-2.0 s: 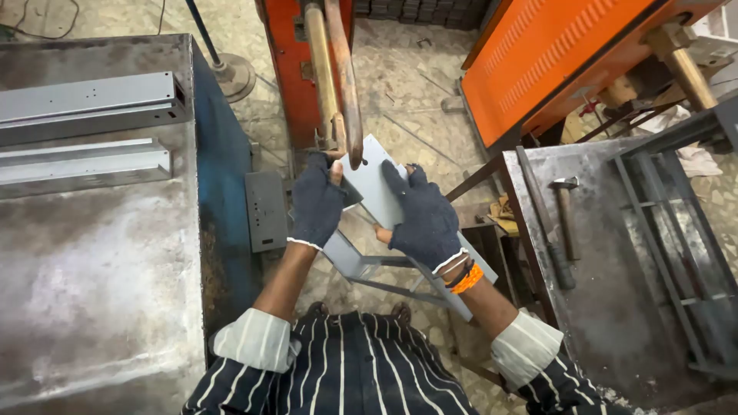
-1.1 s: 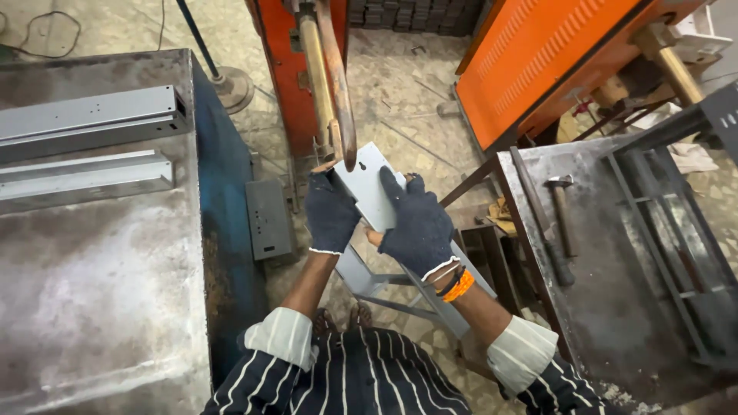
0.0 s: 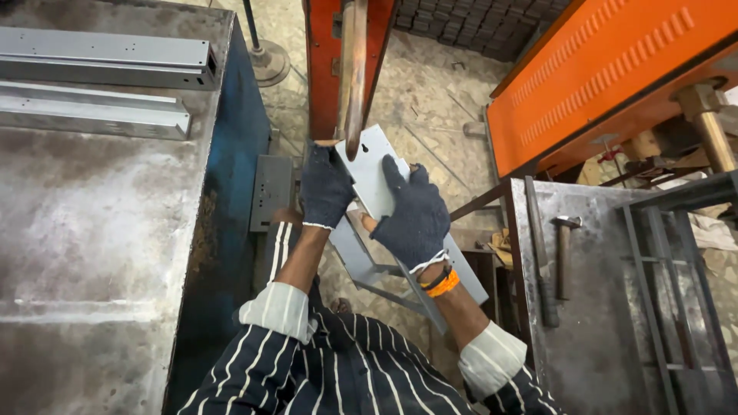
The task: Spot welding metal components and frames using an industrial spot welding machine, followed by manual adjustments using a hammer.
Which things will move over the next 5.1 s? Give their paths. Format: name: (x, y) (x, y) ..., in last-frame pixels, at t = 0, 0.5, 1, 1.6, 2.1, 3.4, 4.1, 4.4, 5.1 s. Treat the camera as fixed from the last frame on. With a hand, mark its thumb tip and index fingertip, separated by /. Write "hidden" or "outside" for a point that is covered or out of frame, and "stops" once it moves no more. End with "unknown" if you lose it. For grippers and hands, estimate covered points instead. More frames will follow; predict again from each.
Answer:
grey sheet-metal frame with vent slots: (398, 231) (402, 232) (398, 231) (402, 233) (400, 236) (401, 232) (398, 230) (403, 226) (427, 211)
left hand: (338, 157)/(336, 147) (338, 159)/(335, 150) (352, 171)/(338, 137) (345, 165)/(343, 145) (351, 165)/(343, 148) (339, 152)/(340, 142) (342, 149)/(338, 135) (359, 185)/(341, 138) (376, 194)/(340, 164)
right hand: (362, 220)/(389, 159) (365, 221)/(388, 158) (366, 220)/(390, 156) (363, 221)/(386, 152) (364, 221)/(386, 156) (362, 217)/(386, 152) (358, 211)/(385, 147) (367, 214)/(384, 147) (403, 216)/(379, 152)

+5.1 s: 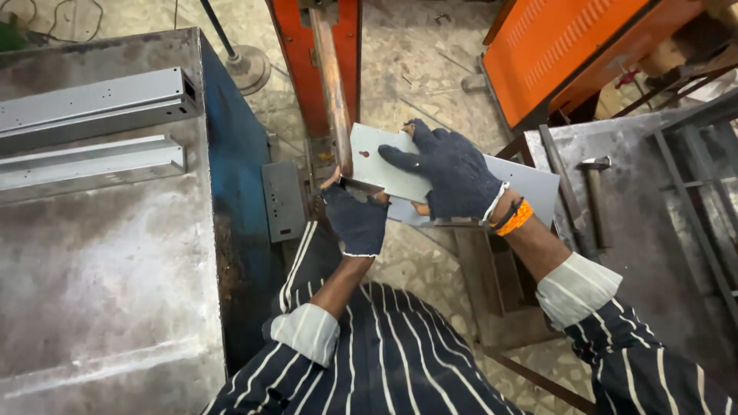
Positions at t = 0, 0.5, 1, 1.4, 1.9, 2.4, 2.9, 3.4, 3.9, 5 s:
grey sheet-metal frame with vent slots: (444, 196) (445, 211) (421, 241) (415, 256) (431, 313) (371, 287) (368, 275) (282, 245) (310, 279) (319, 321)
small flat metal strip: (362, 186) (367, 184) (355, 201) (347, 214) (338, 228) (322, 213) (301, 195) (328, 206) (356, 218) (272, 253)
left hand: (388, 189)/(343, 168) (388, 191)/(349, 158) (381, 204)/(357, 163) (375, 220)/(353, 175) (331, 240)/(327, 243) (268, 215)/(270, 226) (288, 212)/(288, 216) (381, 254)/(373, 251) (337, 260)/(337, 235) (248, 263)/(255, 278)
right hand: (421, 208)/(380, 149) (413, 215)/(392, 153) (381, 216)/(411, 152) (385, 239)/(412, 163) (385, 292)/(408, 219) (446, 323)/(485, 225) (516, 273)/(562, 206) (376, 291)/(376, 271) (383, 297)/(391, 276) (393, 297)/(392, 281)

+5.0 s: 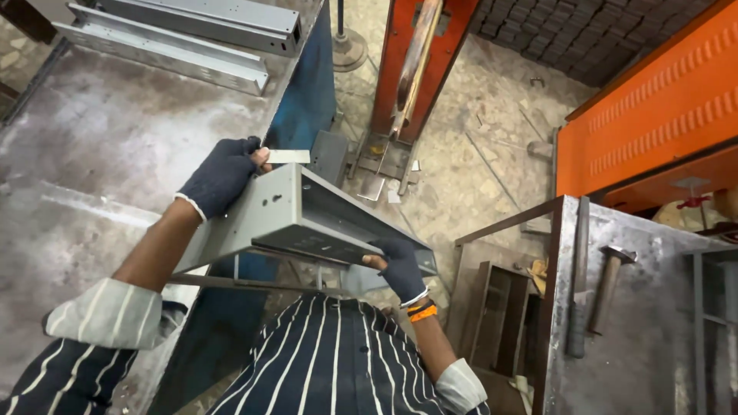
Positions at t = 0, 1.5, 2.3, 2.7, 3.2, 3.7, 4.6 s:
grey sheet-metal frame with vent slots: (294, 236) (327, 172) (332, 166) (331, 172) (336, 166) (339, 168) (341, 172)
small flat metal strip: (287, 156) (355, 88) (358, 101) (350, 154) (430, 137) (422, 116) hidden
left hand: (265, 150)/(264, 169) (333, 85)/(338, 96) (338, 98)/(343, 116) (331, 160)/(338, 149) (365, 125)/(367, 98) (369, 129)/(363, 102) (375, 123)/(362, 119)
right hand: (365, 258)/(371, 246) (364, 160)/(421, 119) (375, 157)/(425, 116) (350, 157)/(366, 143) (435, 149)/(437, 140) (425, 125)/(425, 115) (423, 125)/(416, 110)

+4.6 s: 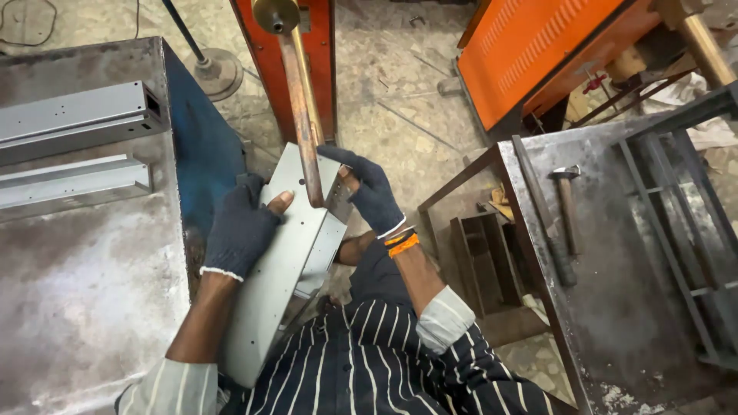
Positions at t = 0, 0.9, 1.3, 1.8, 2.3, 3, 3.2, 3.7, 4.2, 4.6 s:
grey sheet-metal frame with vent slots: (283, 263) (269, 276) (269, 283) (272, 282) (274, 281) (269, 279) (272, 278) (280, 275) (226, 263) (223, 267)
left hand: (289, 195)/(273, 194) (281, 207)/(268, 205) (283, 214)/(265, 211) (283, 217)/(263, 209) (286, 214)/(264, 208) (288, 214)/(268, 211) (288, 209)/(274, 206) (291, 205)/(269, 208) (279, 201)/(253, 191) (276, 202)/(256, 206)
right hand: (340, 166)/(324, 151) (337, 186)/(330, 170) (338, 192)/(329, 177) (335, 192)/(326, 179) (320, 237)/(330, 177) (320, 233)/(335, 184) (324, 224)/(336, 175) (325, 218)/(343, 170) (309, 247)/(330, 197) (317, 241)/(326, 198)

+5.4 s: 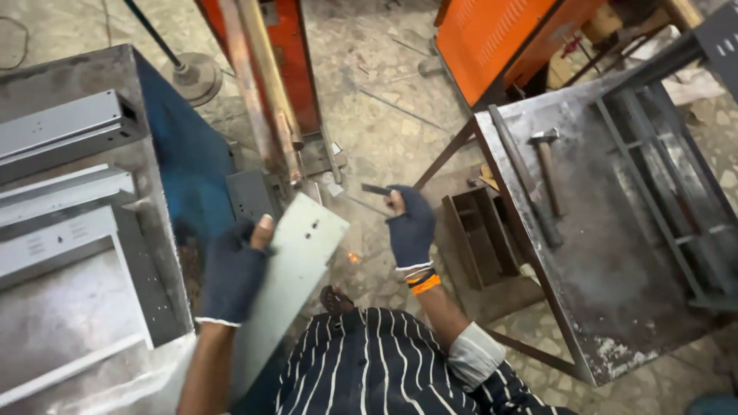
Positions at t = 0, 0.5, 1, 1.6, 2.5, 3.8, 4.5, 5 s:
grey sheet-metal frame with vent slots: (283, 294) (368, 274) (423, 234) (449, 223) (420, 219) (389, 221) (387, 233) (387, 238)
wooden-handled hammer: (548, 169) (548, 169) (553, 164) (546, 191) (490, 193) (491, 157) (526, 156) (529, 152)
small flat metal strip: (377, 190) (412, 205) (430, 158) hidden hidden hidden (374, 170) (398, 176)
left hand: (270, 221)/(264, 251) (405, 212)/(397, 205) (445, 164)/(434, 174) (459, 146)/(445, 154) (423, 142)/(412, 158) (391, 153)/(381, 168) (393, 166)/(381, 178) (421, 174)/(407, 185)
right hand: (393, 194)/(390, 191) (441, 192)/(439, 184) (546, 175)/(561, 167) (545, 190)/(533, 202) (487, 189)/(474, 201) (484, 178)/(503, 167) (520, 173)/(525, 158) (496, 198)/(493, 166)

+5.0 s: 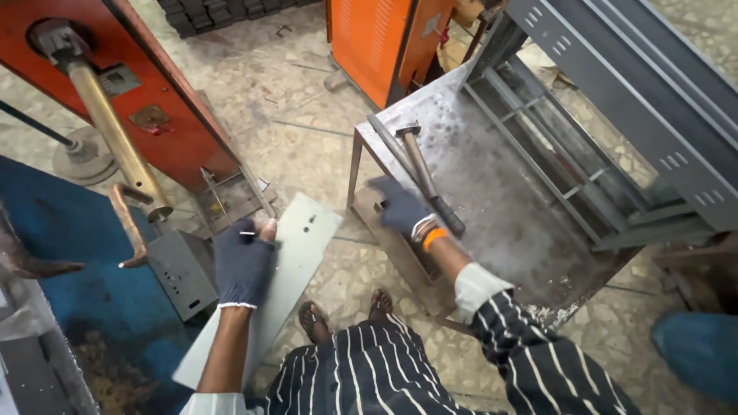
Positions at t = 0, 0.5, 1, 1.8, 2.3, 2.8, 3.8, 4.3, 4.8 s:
grey sheet-metal frame with vent slots: (265, 294) (264, 263) (300, 231) (525, 166) (559, 144) (567, 137) (512, 148) stops
small flat metal strip: (248, 233) (257, 204) (252, 155) (346, 155) (411, 164) (359, 204) (262, 278) hidden hidden
left hand: (271, 224)/(264, 237) (286, 202)/(273, 219) (277, 153)/(268, 162) (366, 143)/(362, 161) (435, 155)/(429, 175) (447, 159)/(451, 183) (252, 269)/(276, 278) (45, 387)/(77, 392) (58, 406)/outside
right hand: (380, 213)/(369, 182) (339, 256)/(344, 233) (338, 264)/(363, 255) (483, 113)/(525, 109) (543, 91)/(546, 77) (547, 85)/(552, 68) (391, 194)/(401, 164) (141, 336)/(138, 314) (194, 318)/(195, 306)

